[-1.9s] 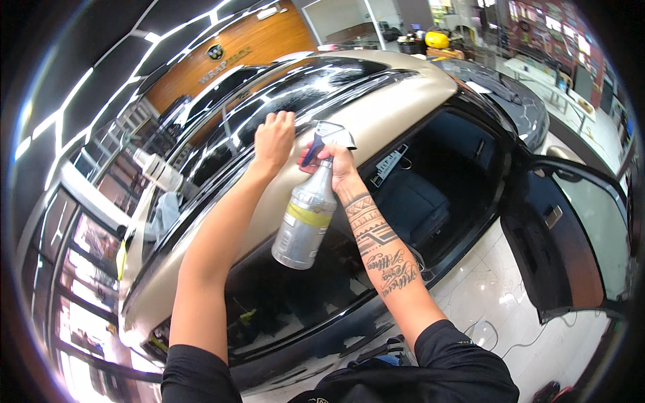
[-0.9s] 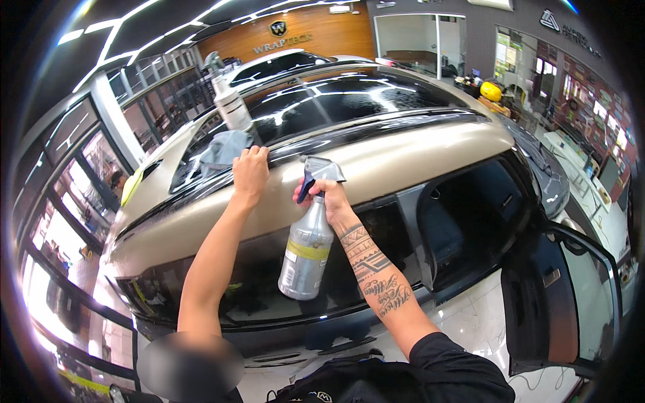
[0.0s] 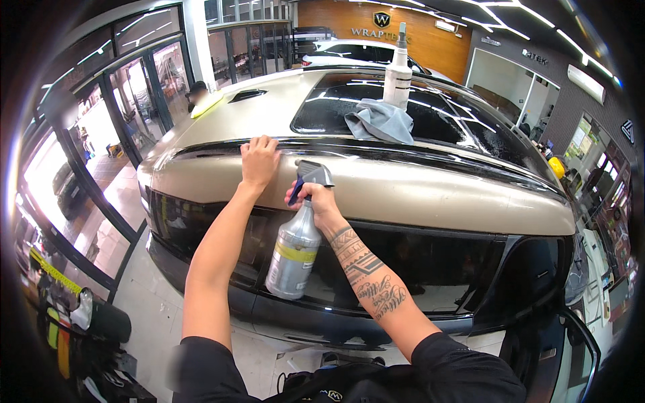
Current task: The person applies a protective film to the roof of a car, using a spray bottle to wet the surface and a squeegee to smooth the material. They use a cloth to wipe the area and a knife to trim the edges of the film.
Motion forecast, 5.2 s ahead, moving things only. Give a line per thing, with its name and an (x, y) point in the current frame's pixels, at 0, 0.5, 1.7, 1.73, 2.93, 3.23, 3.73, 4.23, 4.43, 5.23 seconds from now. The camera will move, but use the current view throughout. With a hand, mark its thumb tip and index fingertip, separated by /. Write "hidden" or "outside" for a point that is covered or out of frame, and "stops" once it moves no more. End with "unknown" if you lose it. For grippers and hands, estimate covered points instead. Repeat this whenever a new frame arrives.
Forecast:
translucent spray bottle with yellow band: (296, 249) (425, 115) (433, 96) stops
gray-blue cloth: (380, 121) (380, 121) (377, 133) (375, 133) (361, 105) (351, 253) (366, 332) (391, 345) (407, 328) (387, 320)
left hand: (279, 153)/(279, 144) (332, 159)/(336, 151) (304, 156)/(283, 158) (300, 156)/(281, 157) (250, 154)/(256, 157) (321, 230)/(317, 222) (362, 319)/(358, 315) (378, 327)/(371, 329) (376, 319)/(368, 319) (374, 292)/(365, 299)
right hand: (303, 194)/(294, 186) (434, 45)/(423, 35) (379, 118)/(384, 117) (375, 118)/(379, 118) (360, 86)/(357, 74) (352, 229)/(336, 207) (372, 310)/(364, 304) (413, 314)/(413, 316) (434, 321)/(435, 321) (397, 314)/(398, 299)

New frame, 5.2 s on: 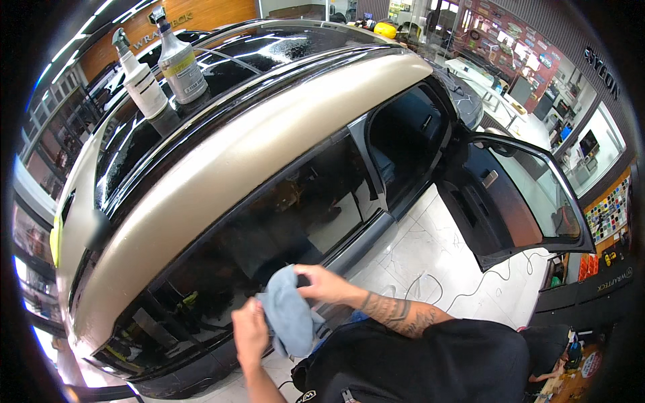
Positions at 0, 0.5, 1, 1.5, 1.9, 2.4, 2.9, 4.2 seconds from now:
gray-blue cloth: (287, 312) (124, 106) (161, 115) stops
small black squeegee: hidden (362, 275) (360, 127) (357, 62) (410, 70) (413, 65) (389, 71) (384, 79)
left hand: (253, 300)/(253, 310) (69, 94)/(76, 100) (239, 132)/(250, 130) (258, 101)/(254, 111) (255, 117)/(260, 116) (259, 126)/(269, 120) (280, 117)/(288, 112) (206, 167)/(218, 159)
right hand: (295, 294)/(285, 280) (363, 270)/(360, 263) (360, 131)/(354, 125) (353, 73)/(351, 69) (413, 59)/(400, 60) (419, 56)/(405, 57) (396, 59)/(371, 59) (389, 66)/(372, 69)

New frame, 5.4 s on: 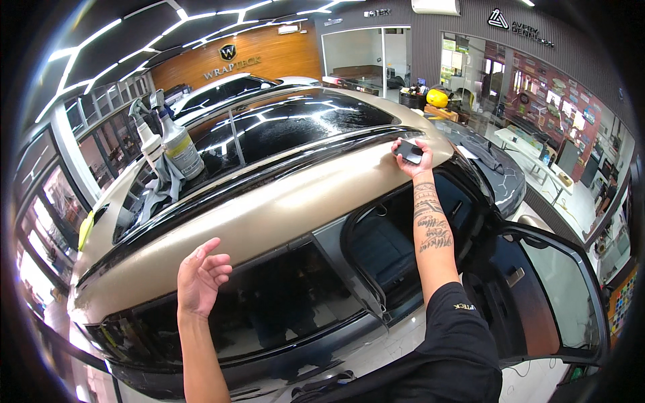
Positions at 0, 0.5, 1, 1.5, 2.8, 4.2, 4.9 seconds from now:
small black squeegee: (409, 151) (414, 147) (399, 152) (314, 187) (265, 202) (96, 248) (111, 234)
left hand: (197, 250)/(215, 241) (193, 261)/(210, 252) (216, 250)/(231, 245) (256, 200)/(269, 199) (106, 263)/(109, 264) (107, 264)/(109, 263) (123, 246)/(126, 245)
right hand: (418, 140)/(402, 139) (423, 136)/(407, 133) (409, 141)/(386, 138) (319, 166)/(293, 167) (269, 183)/(251, 178) (99, 247)/(96, 256) (113, 232)/(107, 242)

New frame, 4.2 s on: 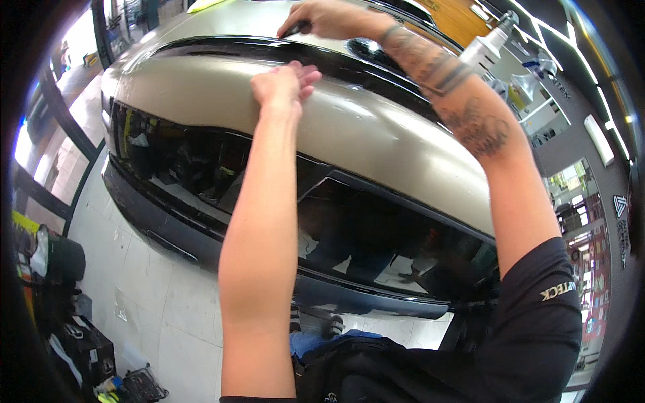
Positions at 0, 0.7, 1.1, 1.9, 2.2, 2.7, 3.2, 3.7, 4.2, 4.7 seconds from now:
small black squeegee: (295, 29) (363, 46) (429, 109) (439, 79) (508, 147) (523, 150) (528, 149) (537, 162) (530, 152) (479, 111)
left hand: (287, 65)/(289, 66) (367, 79)/(365, 80) (361, 80)/(360, 82) (364, 78)/(365, 81) (360, 80)/(360, 82) (352, 75)/(351, 77) (452, 128)/(451, 128) (494, 153)/(489, 153) (487, 150)/(483, 151) (488, 155)/(483, 154)
right hand: (304, 33)/(278, 37) (370, 49)/(342, 46) (432, 106)/(412, 108) (451, 89)/(429, 80) (505, 140)/(487, 135) (520, 151)/(506, 144) (525, 151)/(513, 143) (534, 163)/(526, 157) (530, 158)/(522, 151) (493, 118)/(479, 110)

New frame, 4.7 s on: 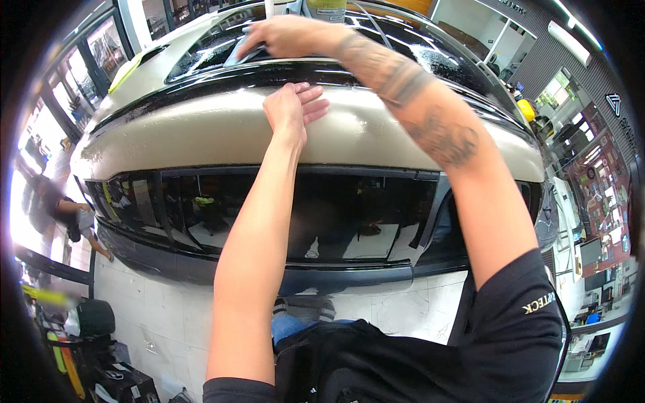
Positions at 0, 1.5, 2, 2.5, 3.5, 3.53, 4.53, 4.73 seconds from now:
small black squeegee: (254, 51) (519, 114) (517, 136) (531, 140) (515, 120) (516, 119) (514, 106) hidden
left hand: (309, 81)/(319, 83) (280, 84)/(292, 86) (315, 78)/(321, 79) (481, 110)/(477, 113) (485, 112)/(480, 109) (485, 112)/(481, 109) (479, 116)/(479, 114) (470, 113)/(472, 109)
right hand: (284, 43)/(251, 51) (523, 118)/(511, 107) (522, 138)/(511, 128) (529, 146)/(529, 127) (515, 123)/(511, 115) (515, 124)/(511, 115) (515, 114)/(514, 112) (475, 101)/(477, 100)

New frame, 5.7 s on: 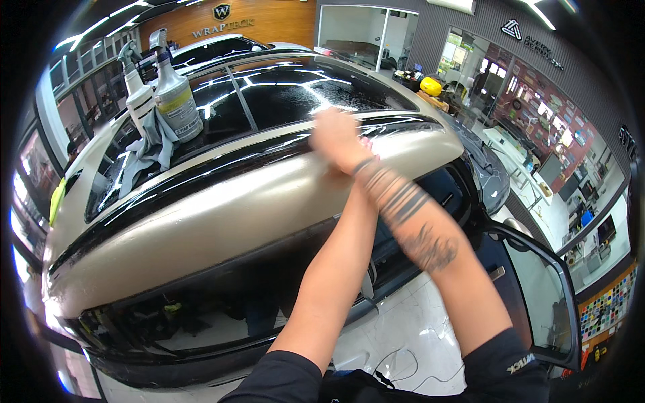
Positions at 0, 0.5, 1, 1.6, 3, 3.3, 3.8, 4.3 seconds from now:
small black squeegee: hidden hidden (279, 106) hidden (128, 182) (106, 201) stops
left hand: (355, 136)/(356, 134) (316, 129)/(320, 124) (264, 159)/(267, 157) (89, 238)/(96, 235) (58, 274)/(56, 274) stops
right hand: (319, 129)/(319, 127) (262, 121)/(267, 123) (281, 116)/(287, 114) (172, 177)/(177, 172) (129, 184)/(124, 176) (110, 395)/(119, 396) outside/(139, 397) (92, 368)/(93, 357)

